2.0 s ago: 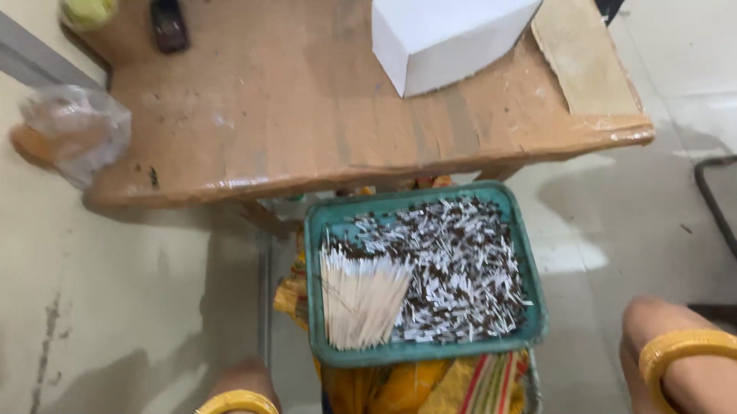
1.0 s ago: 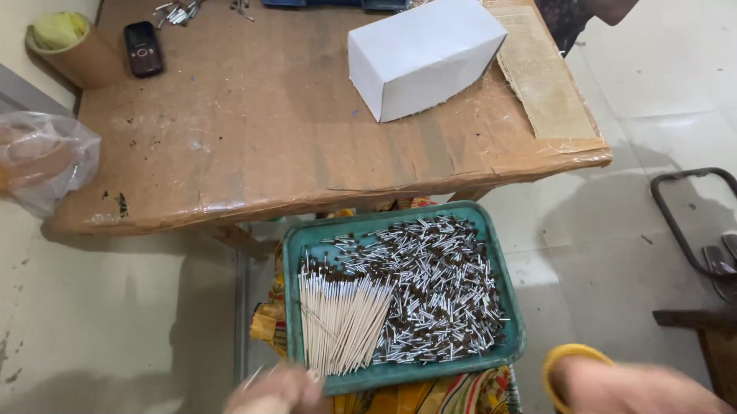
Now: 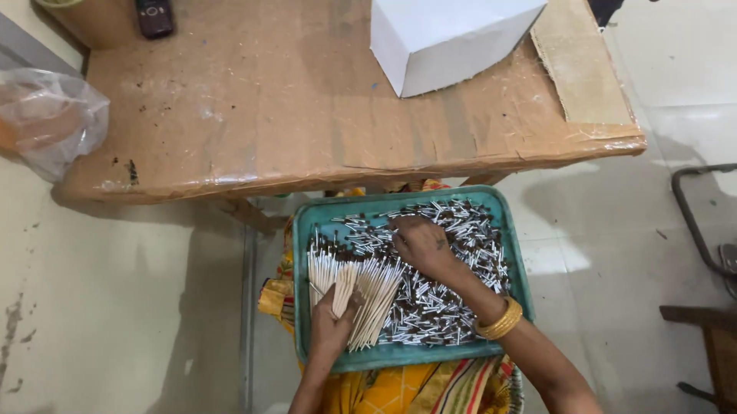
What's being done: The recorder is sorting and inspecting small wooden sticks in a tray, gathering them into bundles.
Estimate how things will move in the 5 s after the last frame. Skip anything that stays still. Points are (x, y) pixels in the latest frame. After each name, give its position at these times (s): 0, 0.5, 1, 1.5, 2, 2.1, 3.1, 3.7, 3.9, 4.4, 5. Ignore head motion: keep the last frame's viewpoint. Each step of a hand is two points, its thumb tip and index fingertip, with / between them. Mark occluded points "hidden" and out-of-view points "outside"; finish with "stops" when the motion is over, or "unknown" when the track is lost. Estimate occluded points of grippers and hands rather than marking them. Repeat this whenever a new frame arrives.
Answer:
bundle of plain wooden sticks: (344, 287) (355, 294) (358, 296) (353, 305) (342, 299) (340, 297) (345, 297) (348, 293) (357, 292) (359, 298) (341, 295)
left hand: (356, 299)/(354, 290) (376, 294)/(379, 284) (383, 300)/(385, 294) (365, 312)/(364, 296) (359, 301)/(363, 292) (365, 299)/(367, 288) (360, 306)/(354, 305) (369, 292)/(375, 288) (378, 293)/(385, 287) (380, 303)/(383, 293) (359, 298)/(363, 297)
right hand: (398, 236)/(395, 228) (411, 246)/(408, 248) (409, 255)/(410, 260) (386, 245)/(382, 239) (385, 243)/(384, 241) (393, 245)/(391, 246) (379, 240)/(375, 234) (397, 243)/(396, 242) (410, 244)/(406, 246) (403, 257)/(403, 262) (394, 228)/(385, 216)

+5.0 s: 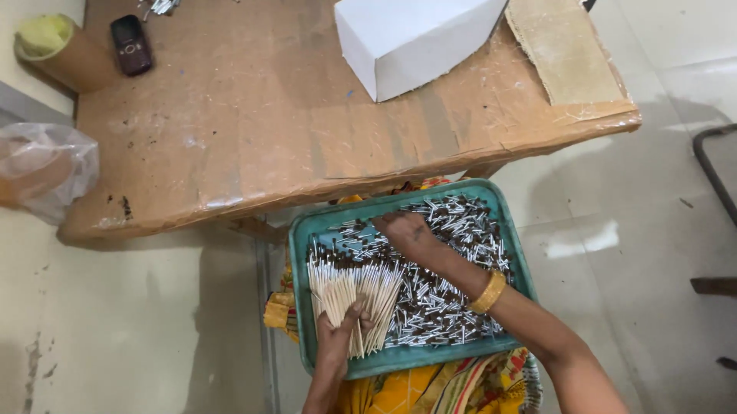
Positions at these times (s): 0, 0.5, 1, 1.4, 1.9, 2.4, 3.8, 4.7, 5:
bundle of plain wooden sticks: (339, 302) (351, 298) (374, 315) (348, 304) (353, 302) (378, 312) (352, 297) (361, 306) (356, 305)
left hand: (356, 305)/(361, 303) (370, 298)/(378, 292) (371, 317)/(369, 299) (361, 311)/(350, 296) (373, 302)/(380, 292) (374, 315)/(373, 291) (378, 299)/(378, 291) (366, 312)/(369, 302) (358, 319)/(351, 301)
right hand: (386, 232)/(377, 220) (399, 249)/(396, 253) (386, 261)/(383, 262) (372, 237)/(371, 235) (401, 248)/(398, 249) (383, 257)/(388, 263) (408, 250)/(405, 253) (379, 279)/(378, 278) (377, 243)/(376, 238)

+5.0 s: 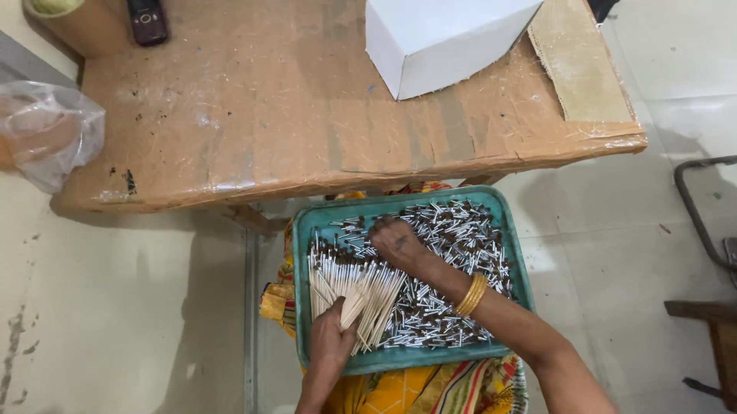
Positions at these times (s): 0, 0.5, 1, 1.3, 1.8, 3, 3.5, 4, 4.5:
bundle of plain wooden sticks: (354, 304) (338, 294) (361, 309) (351, 312) (341, 297) (354, 300) (348, 295) (354, 297) (340, 302)
left hand: (356, 317)/(349, 299) (360, 294)/(364, 286) (372, 310)/(373, 296) (356, 322)/(355, 303) (364, 299)/(361, 299) (358, 315)/(350, 293) (370, 296)/(375, 283) (379, 301)/(382, 292) (351, 315)/(353, 300)
right hand: (378, 242)/(378, 237) (393, 239)/(392, 243) (394, 262)/(394, 266) (379, 247)/(369, 236) (383, 245)/(385, 241) (379, 238)/(380, 235) (399, 245)/(394, 248) (400, 259)/(400, 264) (379, 231)/(370, 223)

